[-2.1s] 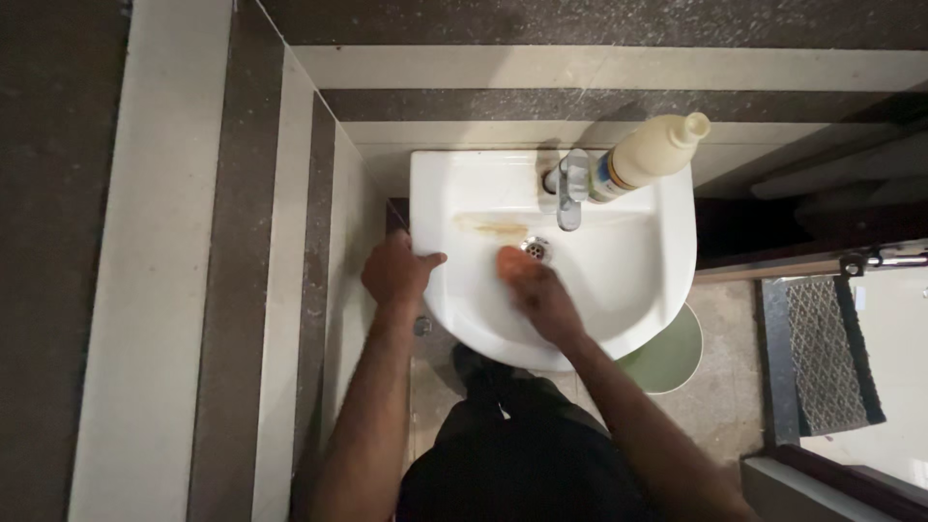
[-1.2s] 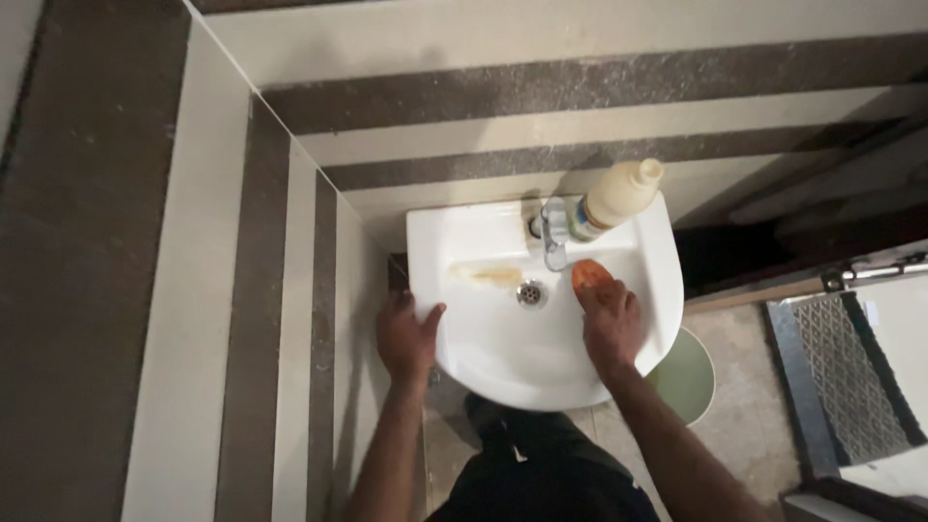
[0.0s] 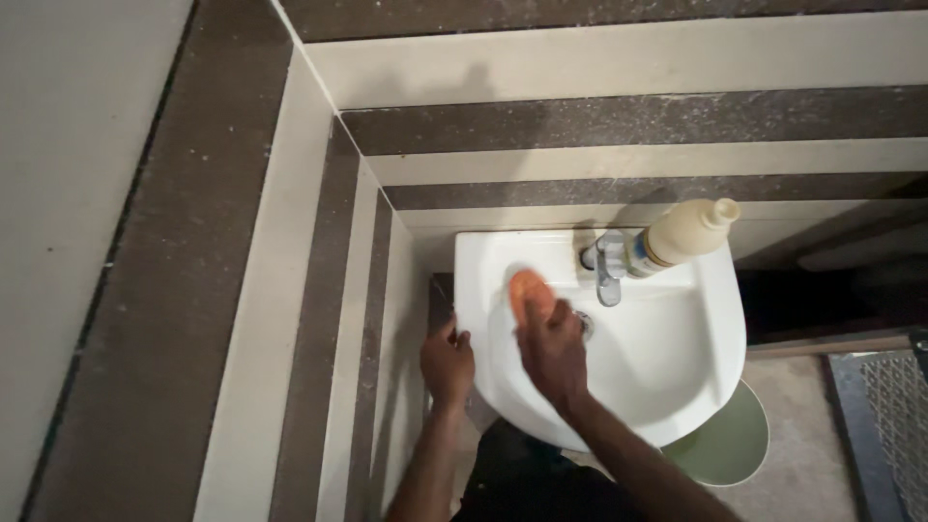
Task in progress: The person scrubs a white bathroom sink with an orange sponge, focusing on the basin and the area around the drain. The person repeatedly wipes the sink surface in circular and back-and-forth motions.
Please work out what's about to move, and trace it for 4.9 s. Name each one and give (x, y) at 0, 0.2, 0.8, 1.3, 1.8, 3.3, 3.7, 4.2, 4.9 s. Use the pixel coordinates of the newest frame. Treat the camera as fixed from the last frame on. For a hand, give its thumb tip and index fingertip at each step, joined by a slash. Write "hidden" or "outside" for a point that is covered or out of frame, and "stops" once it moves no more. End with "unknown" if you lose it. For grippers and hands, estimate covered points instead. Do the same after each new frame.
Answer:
orange scrub brush: (532, 297) (517, 281) (544, 278) (568, 289) (550, 289) (525, 261) (554, 268) (549, 286) (597, 300)
right hand: (517, 331)/(531, 292) (505, 317)/(516, 277) (521, 315)/(544, 276) (540, 324)/(567, 286) (523, 326)/(548, 284) (513, 298)/(533, 255) (532, 301)/(558, 258) (527, 329)/(545, 282) (574, 334)/(598, 292)

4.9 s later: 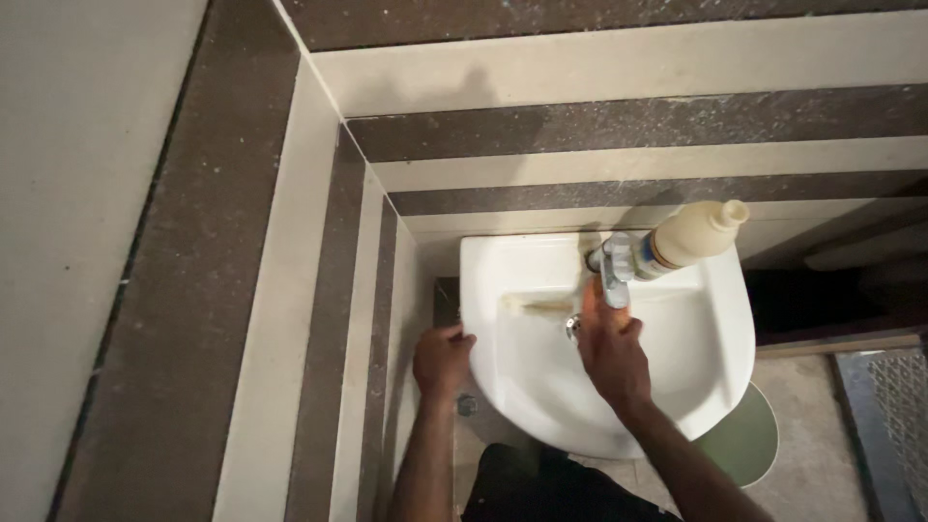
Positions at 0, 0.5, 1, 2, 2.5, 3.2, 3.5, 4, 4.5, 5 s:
orange scrub brush: (603, 302) (601, 304) (594, 299) (557, 274) (559, 279) (524, 284) (567, 269) (481, 292) (533, 259) (469, 279)
right hand: (580, 337)/(604, 294) (578, 339)/(608, 296) (566, 332)/(595, 292) (531, 311)/(562, 265) (529, 315)/(566, 268) (496, 319)/(527, 270) (528, 304)/(564, 257) (479, 332)/(485, 280) (504, 300)/(530, 250) (467, 324)/(467, 267)

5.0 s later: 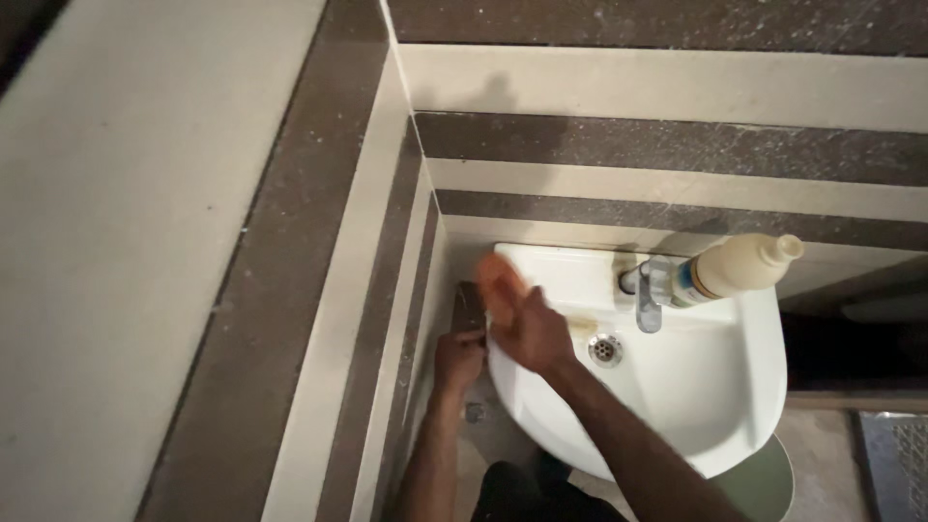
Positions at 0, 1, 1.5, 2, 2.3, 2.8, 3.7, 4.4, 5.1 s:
orange scrub brush: (502, 287) (502, 359) (491, 359) (515, 389) (527, 318) (558, 381) (584, 354) (554, 363) (599, 353)
left hand: (482, 343)/(489, 330) (461, 331)/(473, 329) (451, 329)/(470, 326) (474, 333)/(482, 328) (482, 337)/(484, 331) (487, 338)/(485, 334) (494, 336)/(489, 329) stops
right hand: (495, 331)/(502, 275) (511, 392)/(503, 354) (507, 397)/(496, 350) (519, 420)/(514, 375) (517, 350)/(532, 311) (552, 404)/(561, 381) (556, 367)/(584, 342) (546, 392)/(557, 366) (577, 384)/(594, 348)

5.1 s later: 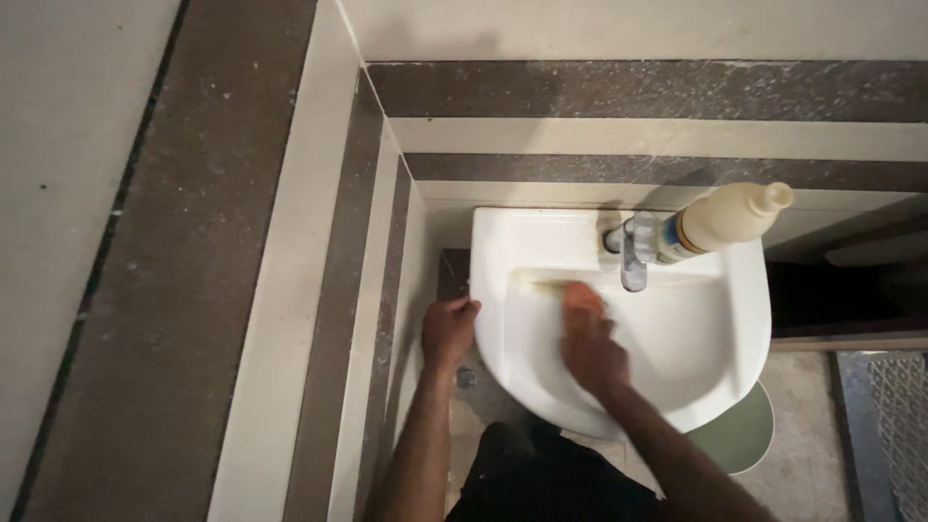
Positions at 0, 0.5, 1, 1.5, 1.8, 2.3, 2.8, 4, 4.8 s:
orange scrub brush: (584, 309) (547, 309) (534, 310) (559, 325) (624, 313) (644, 313) (658, 323) (630, 306) (662, 309)
right hand: (564, 341)/(579, 304) (534, 342)/(549, 309) (521, 346)/(540, 313) (553, 358)/(554, 325) (616, 344)/(624, 312) (631, 340)/(643, 307) (640, 347)/(659, 316) (612, 322)/(641, 296) (626, 313)/(677, 304)

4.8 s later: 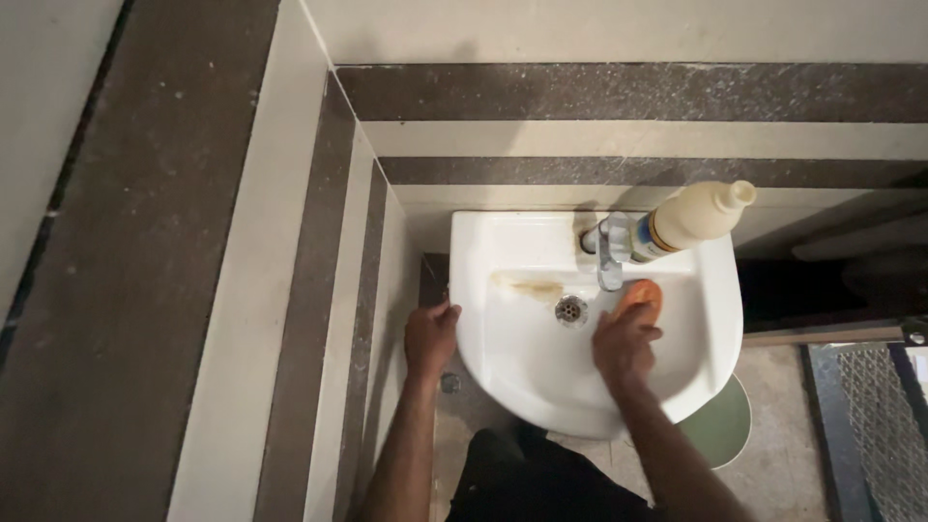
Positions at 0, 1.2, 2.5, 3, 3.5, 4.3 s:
orange scrub brush: (638, 306) (551, 305) (554, 321) (573, 324) (579, 329) (517, 346)
right hand: (604, 311)/(652, 301) (537, 326)/(557, 298) (547, 322)/(542, 310) (561, 340)/(555, 321) (574, 353)/(571, 331) (535, 372)/(527, 358)

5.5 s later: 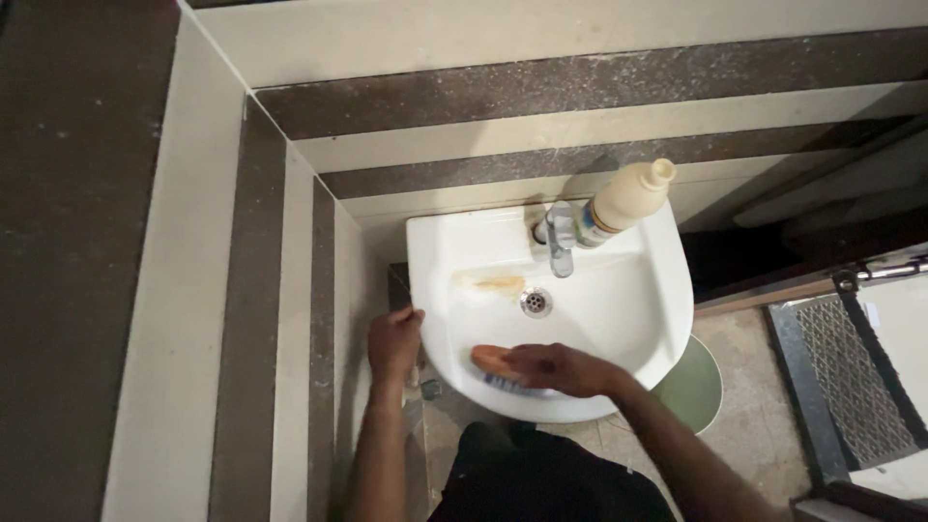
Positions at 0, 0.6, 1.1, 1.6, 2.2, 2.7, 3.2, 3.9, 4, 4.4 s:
orange scrub brush: (500, 364) (526, 371) (567, 375) (540, 373) (501, 354) (503, 351) (543, 358) (526, 383) (490, 385) (547, 405)
right hand: (521, 380)/(505, 361) (535, 376)/(527, 369) (568, 371)/(572, 359) (563, 384)/(547, 366) (498, 372)/(479, 326) (512, 366)/(495, 334) (527, 369)/(506, 347) (535, 413)/(514, 382) (503, 414)/(484, 388) (554, 431)/(530, 406)

